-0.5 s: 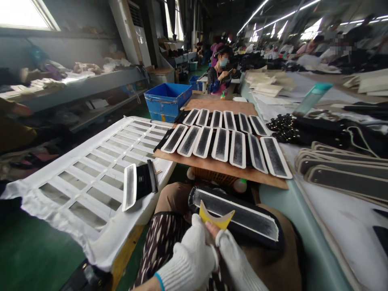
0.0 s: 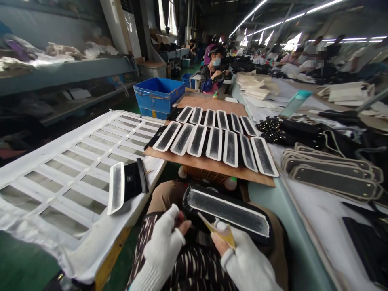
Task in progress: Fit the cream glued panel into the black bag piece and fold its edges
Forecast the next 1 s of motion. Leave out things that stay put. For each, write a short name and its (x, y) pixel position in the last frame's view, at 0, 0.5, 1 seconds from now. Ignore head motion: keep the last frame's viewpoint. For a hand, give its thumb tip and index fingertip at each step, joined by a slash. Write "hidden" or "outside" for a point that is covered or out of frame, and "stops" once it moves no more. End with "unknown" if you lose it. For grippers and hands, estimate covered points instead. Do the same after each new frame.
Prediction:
yellow scraper tool: (222, 234) (213, 221) (195, 203)
black bag piece: (227, 222) (226, 217) (210, 214)
cream-edged glued panel: (228, 212) (223, 207) (202, 198)
left hand: (187, 221)/(185, 223) (189, 209)/(184, 196) (189, 208)/(180, 195)
right hand: (214, 232)/(211, 230) (214, 222)/(209, 217) (207, 206)/(209, 211)

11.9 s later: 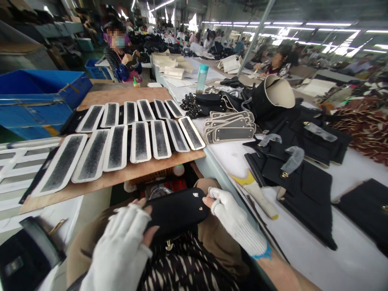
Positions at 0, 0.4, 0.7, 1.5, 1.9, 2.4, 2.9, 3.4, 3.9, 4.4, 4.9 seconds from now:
black bag piece: (159, 218) (159, 218) (158, 218) (155, 221) (153, 223) (153, 224) (154, 224) (161, 221) (161, 224) (163, 221) (165, 220)
left hand: (156, 225)/(157, 210) (163, 226)/(172, 206) (162, 221)/(173, 207) (188, 213)/(196, 207) (190, 219)/(197, 206) (185, 217)/(191, 198) (188, 219)/(190, 194) (116, 220)/(121, 210) (113, 219)/(124, 210) (111, 222)/(116, 211) (110, 225)/(110, 220)
right hand: (206, 199)/(209, 203) (206, 199)/(207, 200) (206, 200)/(208, 200) (213, 191)/(213, 190) (196, 186)/(195, 191) (199, 183)/(194, 189) (200, 184)/(195, 186) (194, 185)/(196, 184) (139, 218)/(136, 206) (106, 252)/(122, 208) (109, 242)/(121, 211)

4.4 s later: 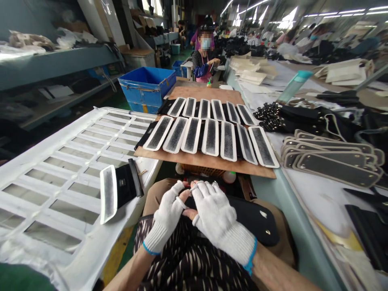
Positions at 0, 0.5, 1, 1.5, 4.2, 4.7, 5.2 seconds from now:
black bag piece: (227, 217) (229, 217) (223, 216) (217, 217) hidden (224, 215) (220, 215)
left hand: (188, 190)/(187, 184) (186, 193)/(179, 188) (187, 196)/(182, 190) (186, 194)/(183, 189) unknown
right hand: (180, 211)/(192, 184) (184, 204)/(191, 186) (196, 193)/(195, 185) (188, 185)/(196, 194) unknown

